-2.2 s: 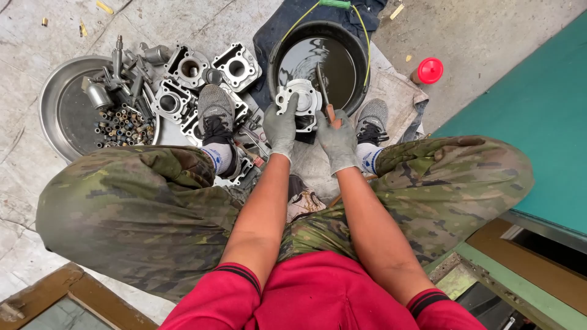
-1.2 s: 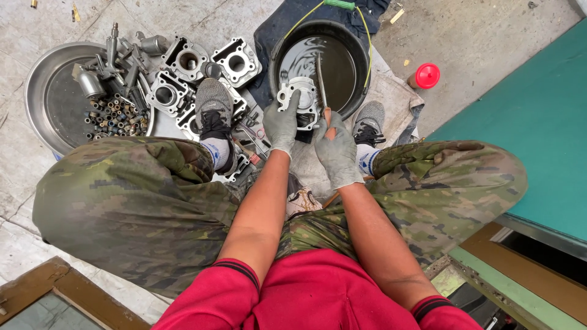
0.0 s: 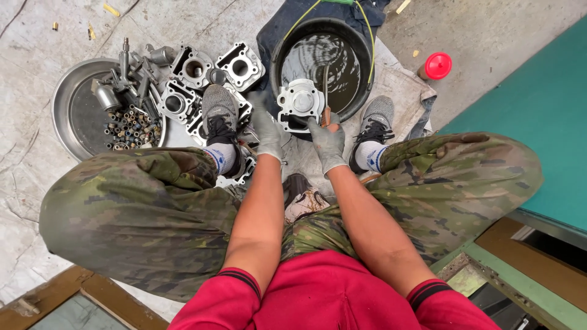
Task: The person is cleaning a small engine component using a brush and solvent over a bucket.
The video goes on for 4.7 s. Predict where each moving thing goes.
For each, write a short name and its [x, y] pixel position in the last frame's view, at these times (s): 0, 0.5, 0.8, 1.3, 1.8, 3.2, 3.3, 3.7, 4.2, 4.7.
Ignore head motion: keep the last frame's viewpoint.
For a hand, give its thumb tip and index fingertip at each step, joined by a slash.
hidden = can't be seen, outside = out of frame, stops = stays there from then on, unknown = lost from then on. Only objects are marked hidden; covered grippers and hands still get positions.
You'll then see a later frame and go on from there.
wire brush with orange handle: [326, 95] [326, 95] [325, 95] [327, 94] [342, 96] [330, 93] [330, 87] [329, 87] [325, 104] [344, 87]
left hand: [265, 86]/[271, 88] [216, 74]/[270, 46] [255, 65]/[253, 62] [309, 94]/[290, 95] [307, 92]/[289, 97] [309, 87]/[296, 98] stops
right hand: [309, 118]/[328, 114] [313, 119]/[328, 114] [309, 116]/[329, 112] [310, 117]/[331, 111] [340, 110]/[342, 114] [323, 118]/[331, 113] [328, 112]/[334, 107] [325, 111]/[332, 104] [316, 128]/[323, 124] [344, 103]/[350, 108]

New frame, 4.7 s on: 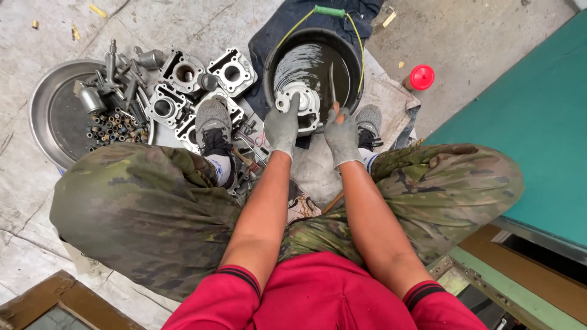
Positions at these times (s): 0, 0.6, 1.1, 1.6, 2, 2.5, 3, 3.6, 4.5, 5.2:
wire brush with orange handle: [334, 93] [328, 105] [322, 98] [324, 87] [323, 88] [322, 109] [324, 98] [333, 84] [327, 106] [326, 105]
right hand: [334, 109]/[339, 114] [325, 123]/[329, 128] [320, 124]/[323, 118] [324, 111]/[328, 106] [322, 113]/[327, 109] [320, 135]/[326, 129] [322, 124]/[326, 119] [333, 103]/[338, 102] [323, 124]/[328, 123] [325, 125]/[330, 118]

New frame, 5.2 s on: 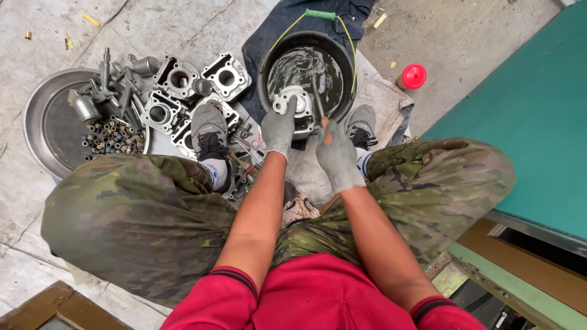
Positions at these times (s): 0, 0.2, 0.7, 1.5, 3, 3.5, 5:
wire brush with orange handle: [320, 108] [320, 100] [317, 96] [317, 101] [312, 108] [318, 108] [321, 109]
right hand: [320, 127]/[325, 120] [319, 122]/[323, 113] [318, 120]/[322, 110] [315, 122]/[319, 119] [310, 130]/[315, 127] [316, 129]/[323, 124] [313, 119]/[321, 123]

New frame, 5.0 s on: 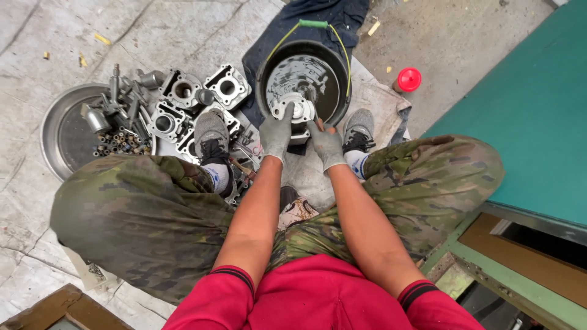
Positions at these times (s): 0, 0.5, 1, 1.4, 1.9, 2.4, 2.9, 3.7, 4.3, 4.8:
wire brush with orange handle: [316, 114] [309, 120] [323, 108] [307, 101] [307, 107] [304, 109] [328, 94] [309, 98] [305, 115] [305, 97]
right hand: [309, 123]/[318, 127] [297, 131]/[308, 133] [322, 121]/[329, 123] [306, 125]/[312, 116] [302, 131]/[309, 125] [300, 142]/[308, 123] [326, 113]/[333, 115] [307, 122]/[313, 115] [302, 138]/[310, 133] [304, 119]/[311, 112]

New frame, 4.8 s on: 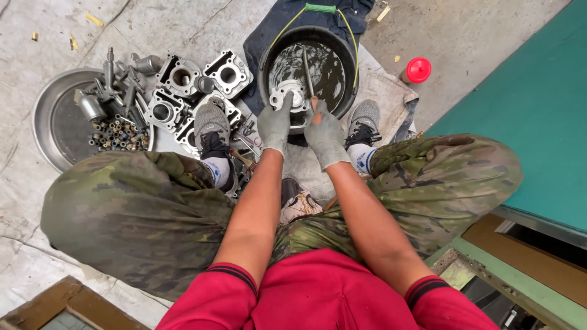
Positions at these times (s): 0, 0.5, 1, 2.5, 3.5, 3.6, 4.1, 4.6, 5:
wire brush with orange handle: [311, 87] [315, 100] [315, 100] [312, 88] [325, 99] stops
left hand: [293, 96]/[280, 105] [293, 95]/[278, 104] [293, 95]/[280, 102] [298, 91]/[282, 104] [301, 93]/[286, 107] [301, 94]/[286, 106] [296, 97]/[281, 104] [292, 99]/[274, 103] [283, 104]/[274, 120]
right hand: [309, 111]/[317, 103] [311, 127]/[318, 120] [309, 122]/[316, 119] [312, 111]/[320, 107] [314, 113]/[320, 113] stops

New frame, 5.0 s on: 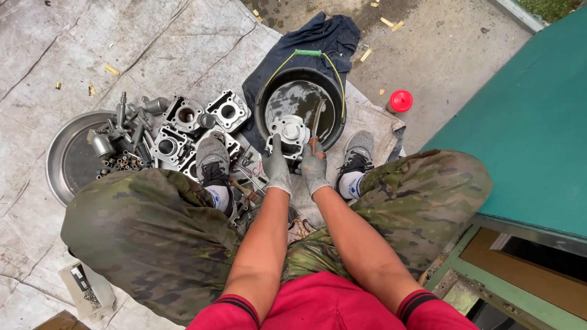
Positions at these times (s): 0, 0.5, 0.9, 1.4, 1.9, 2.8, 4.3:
wire brush with orange handle: [316, 128] [317, 131] [318, 122] [309, 128] [308, 121] [305, 142] [306, 140]
right hand: [305, 143]/[314, 142] [309, 145]/[313, 145] [317, 139]/[322, 142] [310, 147]/[315, 142] [308, 142]/[312, 137] [303, 163]/[312, 155] [304, 165]/[312, 152]

